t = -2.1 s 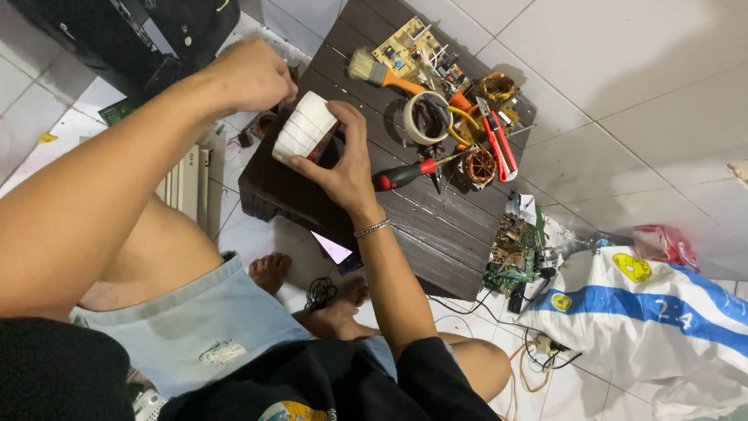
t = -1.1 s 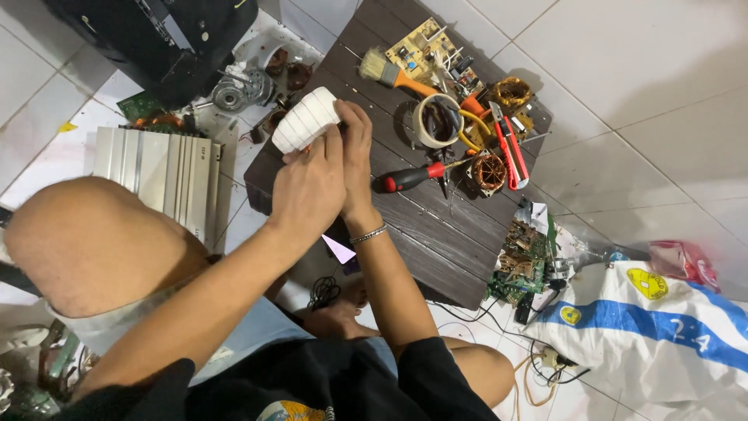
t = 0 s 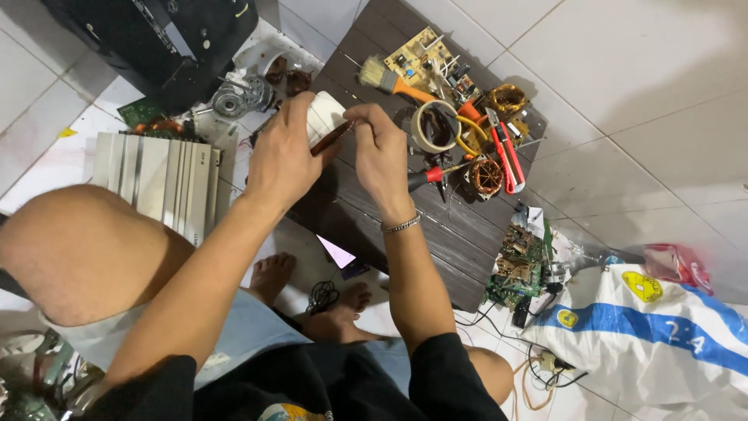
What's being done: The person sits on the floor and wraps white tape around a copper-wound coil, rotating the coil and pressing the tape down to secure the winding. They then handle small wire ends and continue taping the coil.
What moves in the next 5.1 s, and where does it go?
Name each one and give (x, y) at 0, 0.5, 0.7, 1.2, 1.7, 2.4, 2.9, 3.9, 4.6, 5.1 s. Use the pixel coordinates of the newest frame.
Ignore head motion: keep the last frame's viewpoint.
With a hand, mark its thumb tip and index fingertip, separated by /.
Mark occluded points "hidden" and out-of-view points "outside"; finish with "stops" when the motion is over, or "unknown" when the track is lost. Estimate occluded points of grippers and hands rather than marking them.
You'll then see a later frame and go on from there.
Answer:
white-taped copper-wound toroidal coil: (326, 123) (326, 118) (338, 118) (333, 121) (330, 122) (360, 143) (354, 140) (329, 134) stops
left hand: (326, 140)/(311, 95) (330, 149)/(314, 98) (332, 150)/(310, 98) (332, 153)/(308, 106) (335, 152)/(314, 107) (309, 106)/(315, 111) (310, 105)/(319, 121) (310, 101)/(321, 102) (347, 57)/(358, 70) unknown
right hand: (367, 127)/(344, 115) (373, 129)/(350, 126) (361, 152)/(342, 149) (350, 159)/(336, 155) (353, 163)/(339, 162) (340, 157)/(346, 160) (349, 149)/(345, 156) (384, 133)/(385, 103) (354, 36)/(309, 63) (372, 50)/(357, 38)

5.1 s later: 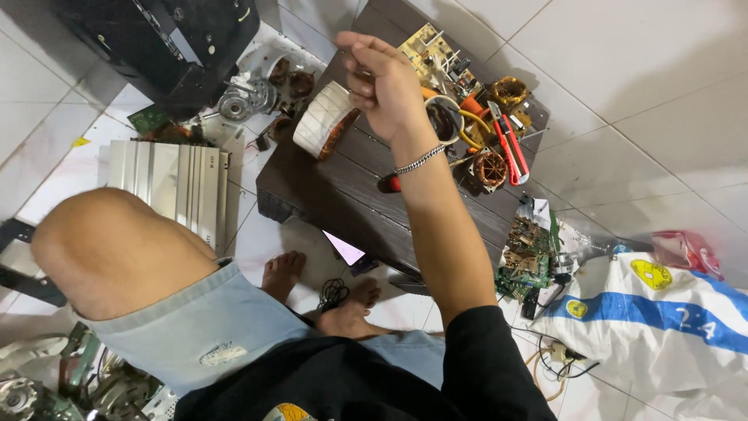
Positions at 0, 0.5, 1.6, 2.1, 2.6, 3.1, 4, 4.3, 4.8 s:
white-taped copper-wound toroidal coil: (325, 122) (325, 122) (245, 107) (257, 95) (282, 94) (292, 100) (275, 101) (280, 109) (268, 127)
right hand: (357, 50)/(343, 39) (355, 69)/(345, 61) (325, 77)/(324, 75) (329, 92)/(325, 91) (336, 133)/(324, 123) (322, 71)/(322, 68) (334, 145)/(321, 132) (340, 154)/(329, 142) (335, 159)/(324, 140)

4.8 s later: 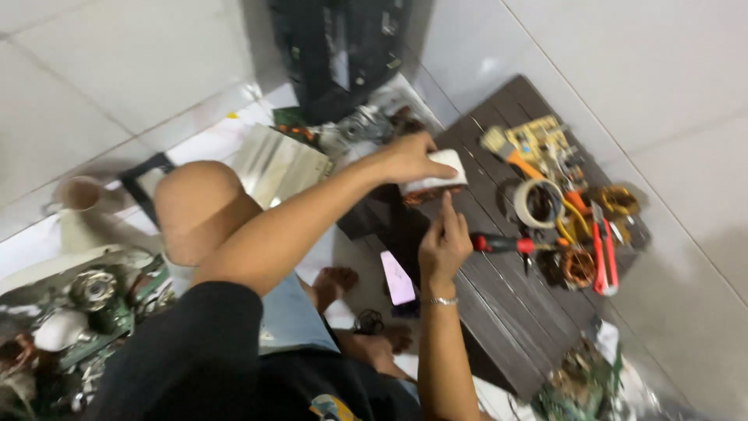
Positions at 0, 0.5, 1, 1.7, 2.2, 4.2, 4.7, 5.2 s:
white-taped copper-wound toroidal coil: (434, 177) (449, 173) (446, 194) (431, 189) (437, 191) (437, 191) (427, 185) (433, 191)
left hand: (453, 177)/(431, 167) (467, 162)/(440, 167) (431, 174)/(436, 182) (423, 179)/(434, 174) (430, 148)/(421, 161) unknown
right hand: (442, 215)/(441, 195) (448, 219)/(454, 190) (443, 233)/(445, 210) (429, 223)/(430, 223) (425, 208)/(461, 179) (418, 205)/(468, 177) (413, 203)/(458, 151) (451, 115)/(432, 125)

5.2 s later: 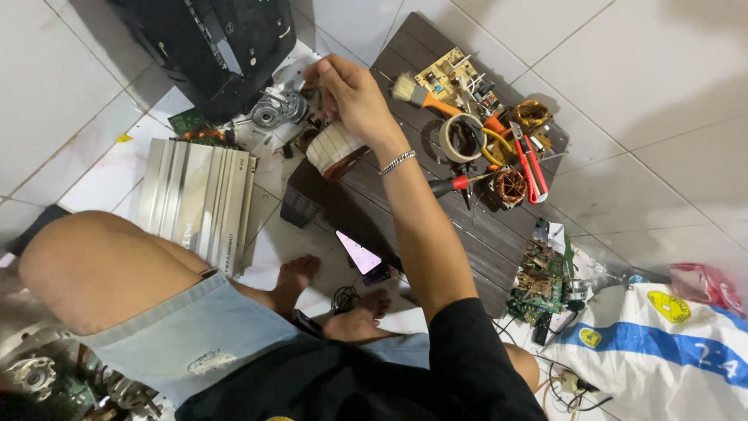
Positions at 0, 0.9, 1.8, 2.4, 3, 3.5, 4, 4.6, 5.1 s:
white-taped copper-wound toroidal coil: (334, 150) (330, 135) (327, 141) (336, 140) (338, 143) stops
right hand: (322, 63)/(308, 80) (327, 46)/(321, 80) (334, 58)/(343, 96) (400, 146)/(372, 176) (409, 166)/(380, 193) (408, 166)/(379, 188) (379, 187)/(361, 197) (349, 190)/(345, 181) (349, 174)/(350, 184)

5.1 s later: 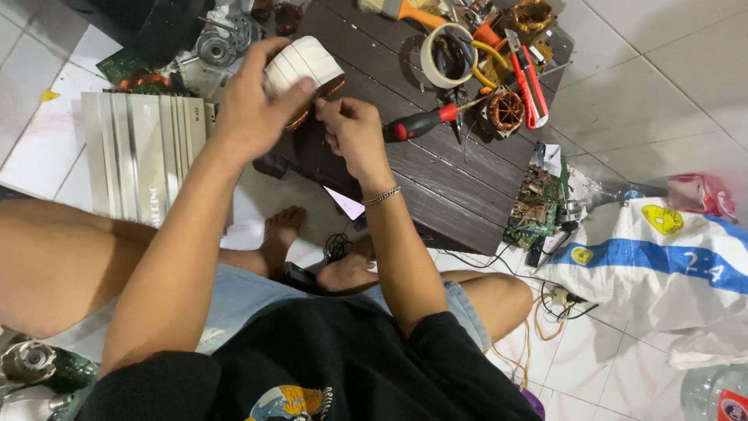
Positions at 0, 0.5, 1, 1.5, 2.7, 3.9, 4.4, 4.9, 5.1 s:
white-taped copper-wound toroidal coil: (304, 74) (307, 88) (309, 89) (306, 90) (300, 83) (297, 82) (287, 89) (279, 100) (279, 100)
left hand: (303, 88)/(285, 47) (280, 61)/(292, 80) (291, 69)/(298, 83) (272, 84)/(298, 77) outside/(235, 23) (30, 0)/outside unknown
right hand: (326, 109)/(328, 122) (326, 109)/(329, 125) (329, 108)/(331, 126) (328, 110)/(330, 129) (332, 100)/(329, 45) (329, 91)/(322, 39) (328, 82)/(300, 19) outside/(232, 22) outside/(239, 12)

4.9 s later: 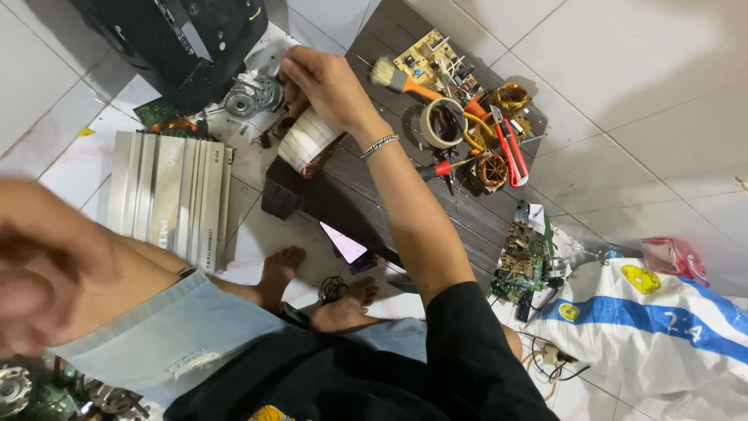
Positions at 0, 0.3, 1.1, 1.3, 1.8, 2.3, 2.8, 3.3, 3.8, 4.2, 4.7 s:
white-taped copper-wound toroidal coil: (310, 144) (310, 144) (323, 125) (323, 126) (322, 131) (315, 131) (323, 135) (324, 133) (324, 138) (323, 136) (304, 126)
left hand: (38, 286)/(95, 267) (276, 284)/(288, 282) (329, 146)/(304, 106) (329, 149)/(306, 108) (330, 157)/(306, 113) (327, 158)/(311, 110) (324, 161)/(312, 114) (332, 154)/(308, 114) (337, 155)/(307, 120) (336, 152)/(305, 122) (320, 104)/(293, 107)
right hand: (283, 67)/(283, 83) (294, 57)/(289, 76) (322, 48)/(309, 66) (313, 48)/(306, 67) (329, 56)/(312, 70) (362, 109)/(339, 116) (389, 151)/(366, 154) (386, 162)/(363, 162) (389, 202)/(370, 167) (342, 160)/(335, 160) (330, 152)/(324, 132)

